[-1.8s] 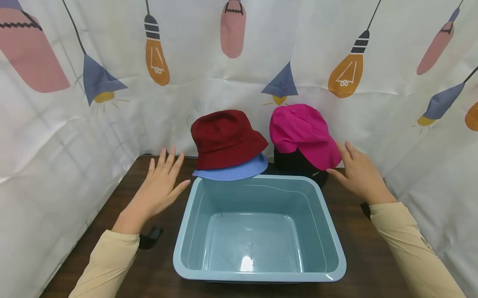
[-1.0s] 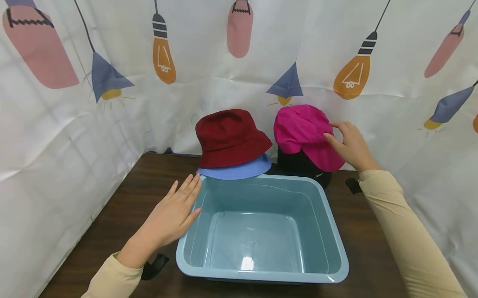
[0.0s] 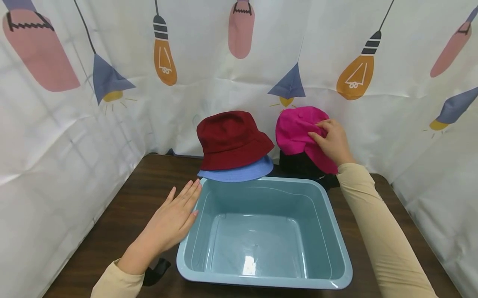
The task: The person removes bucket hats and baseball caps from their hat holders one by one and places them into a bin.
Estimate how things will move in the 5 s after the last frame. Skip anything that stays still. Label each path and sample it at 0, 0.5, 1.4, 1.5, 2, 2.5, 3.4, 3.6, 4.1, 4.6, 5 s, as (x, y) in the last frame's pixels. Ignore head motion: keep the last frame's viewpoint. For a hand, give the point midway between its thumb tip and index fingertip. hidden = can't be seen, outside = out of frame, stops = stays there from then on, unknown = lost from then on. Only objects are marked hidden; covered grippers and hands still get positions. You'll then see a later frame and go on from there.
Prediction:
pink baseball cap: (306, 136) (307, 135) (308, 137) (307, 138) (305, 140) (306, 137) (313, 139) (314, 140) (319, 138) (328, 134) (325, 140)
right hand: (307, 129) (314, 126) (311, 123) (309, 124) (307, 130) (310, 125) (319, 123) (320, 125) (328, 124) (337, 120) (335, 122)

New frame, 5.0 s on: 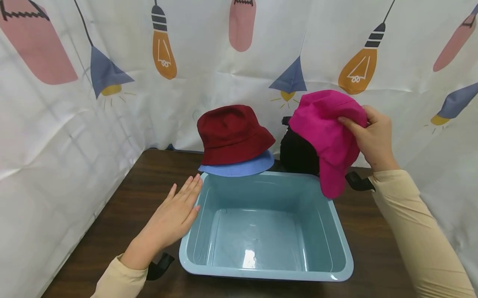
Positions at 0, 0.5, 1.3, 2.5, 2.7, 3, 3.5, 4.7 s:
pink baseball cap: (328, 135) (319, 143) (296, 167) (277, 192) (275, 200) (270, 212) (266, 224) (271, 237)
right hand: (338, 117) (328, 122) (301, 149) (279, 174) (274, 181) (266, 193) (260, 209) (260, 224)

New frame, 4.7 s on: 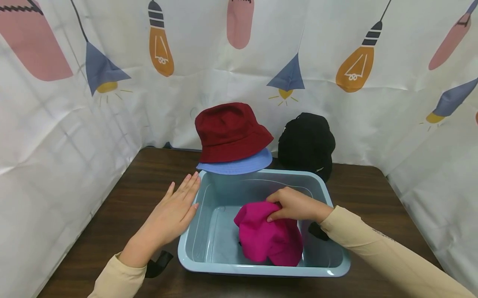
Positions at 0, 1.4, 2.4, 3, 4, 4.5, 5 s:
pink baseball cap: (270, 234) (250, 238) (250, 236) (251, 238) (254, 234) stops
right hand: (258, 222) (231, 223) (232, 232) (229, 224) (240, 195) (249, 180) (266, 160)

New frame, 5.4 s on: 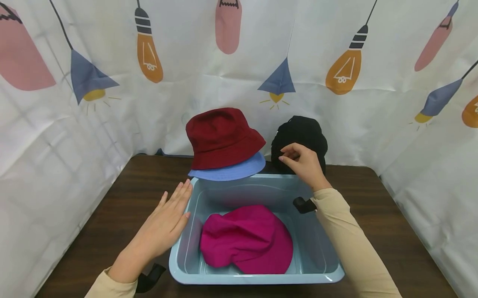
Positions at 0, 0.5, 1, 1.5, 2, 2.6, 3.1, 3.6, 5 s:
black baseball cap: (300, 139) (300, 139) (300, 139) (300, 139) (296, 148) (294, 148) (295, 149) (299, 148) (308, 151)
right hand: (275, 155) (298, 141) (312, 140) (308, 141) (306, 144) (305, 142) (311, 139) (315, 136) (330, 126)

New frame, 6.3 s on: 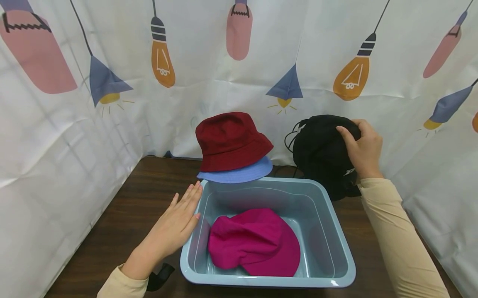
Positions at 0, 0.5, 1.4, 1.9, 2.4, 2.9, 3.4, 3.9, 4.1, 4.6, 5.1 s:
black baseball cap: (325, 155) (331, 152) (341, 148) (339, 148) (334, 148) (323, 153) (310, 163) (295, 179) (289, 190) (282, 222) (276, 231)
right hand: (341, 126) (347, 125) (354, 117) (350, 116) (345, 115) (338, 118) (323, 129) (304, 149) (294, 162) (272, 191) (270, 212)

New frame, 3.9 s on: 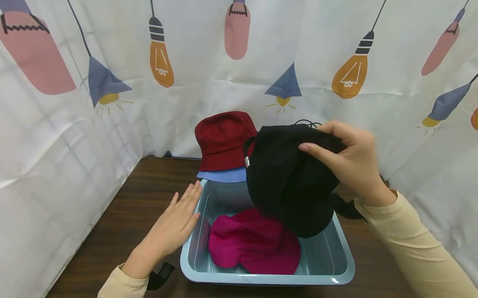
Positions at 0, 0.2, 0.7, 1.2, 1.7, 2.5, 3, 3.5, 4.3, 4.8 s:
black baseball cap: (293, 177) (287, 188) (280, 220) (275, 229) (274, 233) (268, 233) (263, 235) (261, 237) (256, 239) (255, 240)
right hand: (302, 147) (292, 160) (271, 189) (269, 210) (267, 218) (259, 222) (252, 224) (243, 222) (231, 225) (226, 225)

